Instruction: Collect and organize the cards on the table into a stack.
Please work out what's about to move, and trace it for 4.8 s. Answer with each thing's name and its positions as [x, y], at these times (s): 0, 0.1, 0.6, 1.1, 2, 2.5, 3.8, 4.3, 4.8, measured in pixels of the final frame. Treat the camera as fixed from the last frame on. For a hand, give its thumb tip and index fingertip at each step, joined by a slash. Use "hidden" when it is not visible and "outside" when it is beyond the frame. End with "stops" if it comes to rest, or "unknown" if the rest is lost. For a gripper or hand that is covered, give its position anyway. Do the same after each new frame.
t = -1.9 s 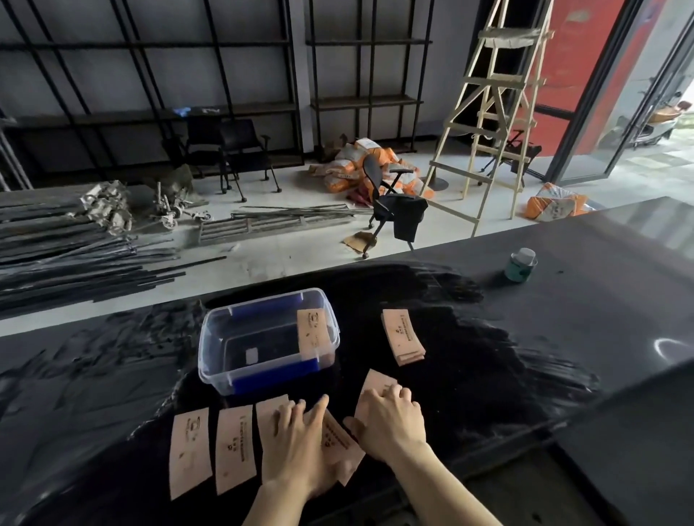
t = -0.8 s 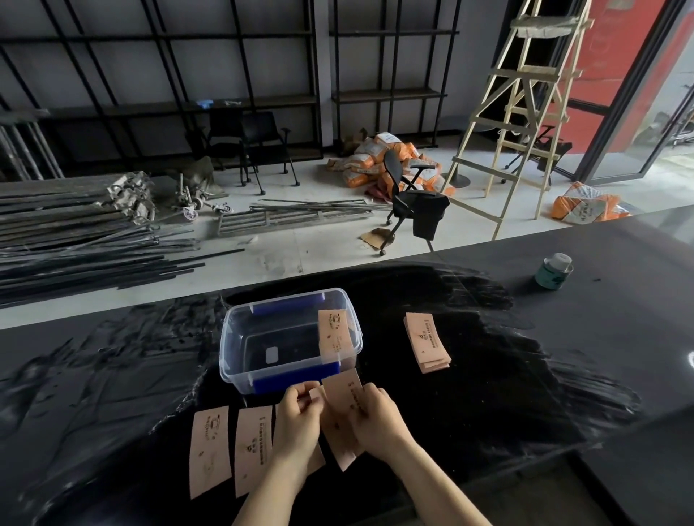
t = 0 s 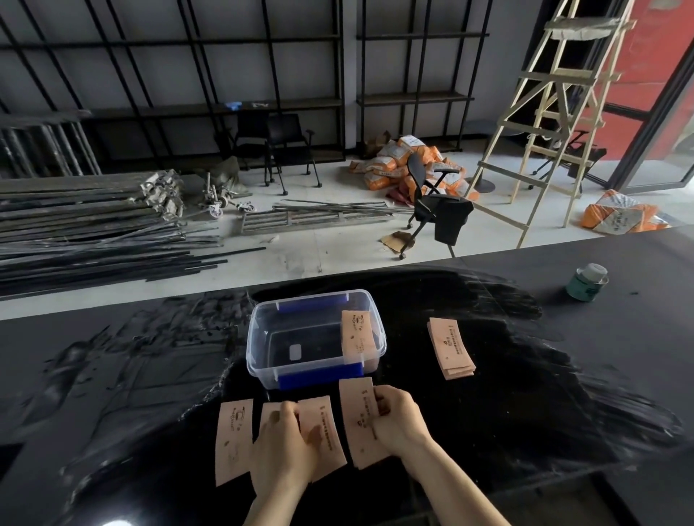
brown printed card: [361, 422] [356, 425] [352, 422] [349, 420] [328, 423] [329, 423] [294, 428] [298, 421] [402, 400]
brown printed card: [233, 440] [233, 440] [233, 440] [233, 440] [233, 440] [233, 440] [250, 437] hidden hidden
left hand: [320, 421]/[301, 405] [331, 426]/[299, 403] [328, 441]/[301, 402] [309, 420]/[311, 407] [296, 411]/[286, 397] [294, 447]/[260, 408] [238, 430]/[236, 415] [276, 426]/[286, 413] [402, 400]/[389, 385]
right hand: [375, 421]/[360, 397] [371, 423]/[353, 402] [367, 419]/[362, 394] [360, 426]/[358, 399] [331, 420]/[335, 392] [330, 419]/[341, 387] [303, 421]/[304, 400] [306, 420]/[304, 400] [404, 392]/[402, 379]

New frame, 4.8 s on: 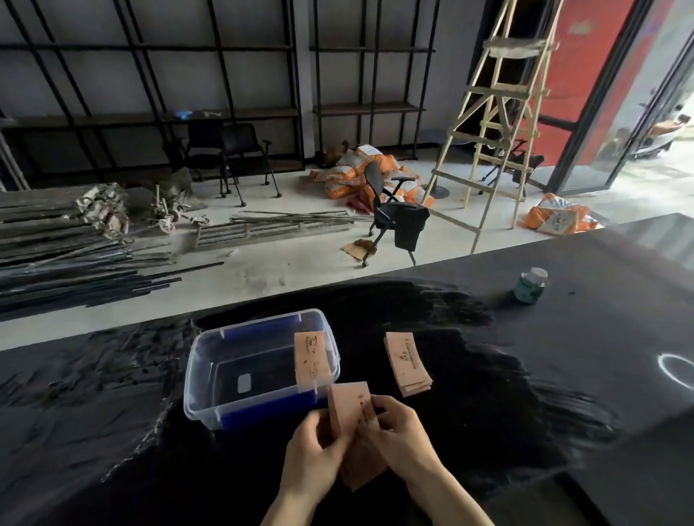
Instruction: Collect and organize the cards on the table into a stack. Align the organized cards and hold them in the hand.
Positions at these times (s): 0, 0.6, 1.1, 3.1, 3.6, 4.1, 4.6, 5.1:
brown printed card: [356, 428] [405, 355] [405, 366] hidden hidden [297, 441] [272, 463] [276, 457]
small stack of brown cards: [408, 362] [408, 362] [409, 373] hidden hidden [291, 442] [266, 463] [269, 460]
left hand: [356, 429]/[343, 412] [403, 355]/[387, 348] [407, 360]/[379, 357] unknown
right hand: [358, 420]/[356, 405] [410, 359]/[415, 345] [413, 362]/[417, 355] unknown

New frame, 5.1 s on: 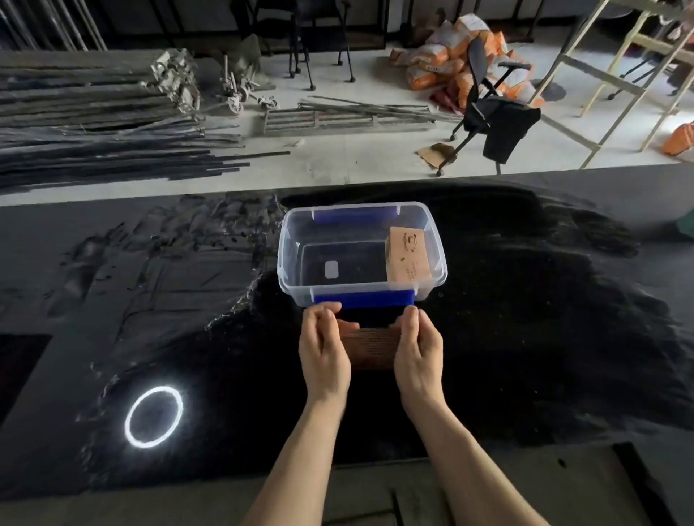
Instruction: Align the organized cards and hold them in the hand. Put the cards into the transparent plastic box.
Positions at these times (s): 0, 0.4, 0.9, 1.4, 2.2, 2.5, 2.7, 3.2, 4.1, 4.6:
clear plastic box with blue clips: [361, 255] [361, 255] [361, 255] [361, 255] [361, 255] [361, 255] [362, 252] [368, 289] [366, 331] [368, 332]
brown printed card: [371, 347] [365, 343] [366, 349] [372, 349] [364, 309] [361, 304] [341, 283] [350, 262] [382, 333] [384, 336]
small stack of brown cards: [371, 350] [365, 347] [366, 352] [372, 351] [364, 313] [361, 308] [341, 286] [350, 266] [382, 336] [383, 339]
left hand: [325, 313]/[341, 313] [321, 319]/[339, 312] [324, 325]/[340, 323] [353, 360]/[373, 322] [369, 321]/[359, 304] [356, 299]/[352, 289] [333, 276]/[338, 278] [344, 251]/[341, 257] [385, 327]/[361, 323] [373, 332]/[362, 332]
right hand: [413, 307]/[395, 333] [407, 304]/[388, 326] [407, 308]/[389, 329] [406, 309]/[388, 329] [373, 312]/[373, 293] [369, 300]/[366, 286] [383, 272]/[387, 248] [401, 331]/[384, 320] [415, 398]/[399, 382] [411, 387]/[397, 376]

